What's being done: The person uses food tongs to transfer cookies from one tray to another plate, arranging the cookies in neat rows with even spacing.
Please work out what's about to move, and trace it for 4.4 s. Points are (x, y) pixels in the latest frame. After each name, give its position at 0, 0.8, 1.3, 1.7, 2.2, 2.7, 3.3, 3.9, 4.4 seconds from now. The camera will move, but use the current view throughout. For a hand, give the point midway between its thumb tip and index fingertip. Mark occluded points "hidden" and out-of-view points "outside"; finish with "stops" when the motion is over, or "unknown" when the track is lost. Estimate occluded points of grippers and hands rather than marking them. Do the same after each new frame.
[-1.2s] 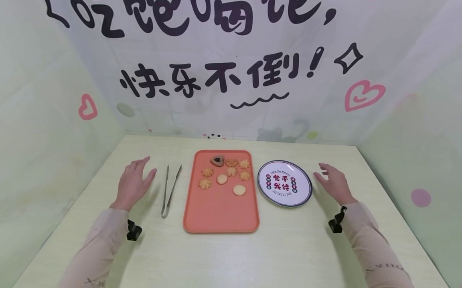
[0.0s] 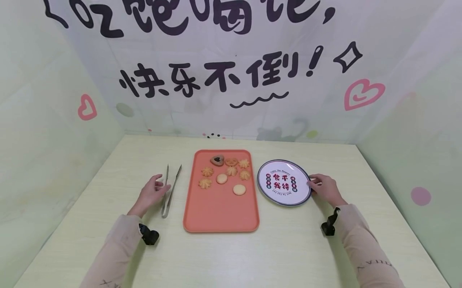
metal food tongs: (170, 190) (170, 190) (168, 189) (168, 188) (164, 186) (166, 186) (177, 181) (189, 170) (197, 165)
left hand: (164, 180) (169, 185) (168, 187) (167, 187) (162, 185) (166, 185) (179, 181) (192, 171) (199, 167)

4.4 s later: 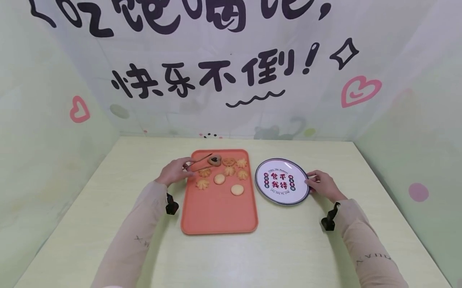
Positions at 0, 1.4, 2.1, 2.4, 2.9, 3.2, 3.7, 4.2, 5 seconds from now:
metal food tongs: (193, 166) (195, 163) (195, 165) (194, 165) (195, 166) (195, 166) (195, 166) (194, 166) (212, 172)
brown heart-shaped cookie with dark center: (214, 160) (215, 158) (214, 157) (212, 157) (213, 158) (213, 158) (213, 158) (213, 157) (232, 162)
left hand: (196, 168) (200, 166) (202, 165) (201, 165) (201, 165) (201, 165) (201, 166) (200, 165) (220, 171)

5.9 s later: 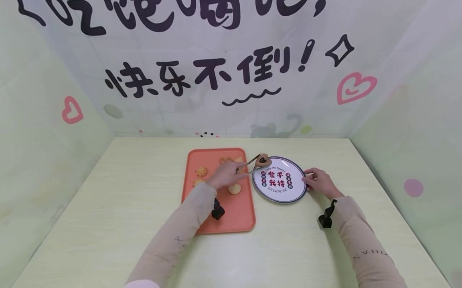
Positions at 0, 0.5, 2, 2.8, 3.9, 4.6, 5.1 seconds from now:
metal food tongs: (244, 169) (265, 173) (274, 174) (273, 175) (269, 174) (262, 176) (270, 179)
brown heart-shaped cookie with dark center: (263, 161) (281, 164) (286, 165) (286, 165) (284, 166) (284, 166) (289, 167)
left hand: (250, 169) (269, 172) (280, 175) (280, 173) (276, 173) (267, 178) (276, 185)

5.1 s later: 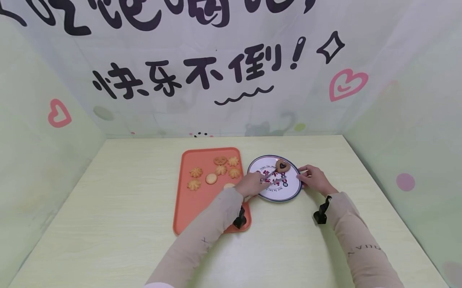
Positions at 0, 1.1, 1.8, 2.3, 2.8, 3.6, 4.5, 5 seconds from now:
metal food tongs: (264, 178) (269, 174) (267, 174) (256, 176) (263, 179) (252, 171) (263, 177) (265, 177)
left hand: (271, 184) (273, 177) (273, 176) (261, 177) (267, 182) (255, 176) (269, 179) (272, 179)

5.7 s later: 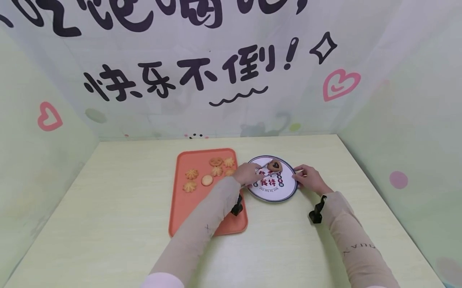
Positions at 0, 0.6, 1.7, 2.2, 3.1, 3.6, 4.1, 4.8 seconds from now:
metal food tongs: (258, 171) (259, 169) (252, 169) (248, 168) (248, 168) (254, 171) (257, 171) (259, 172)
left hand: (264, 173) (264, 170) (258, 169) (253, 167) (253, 169) (257, 173) (261, 172) (263, 173)

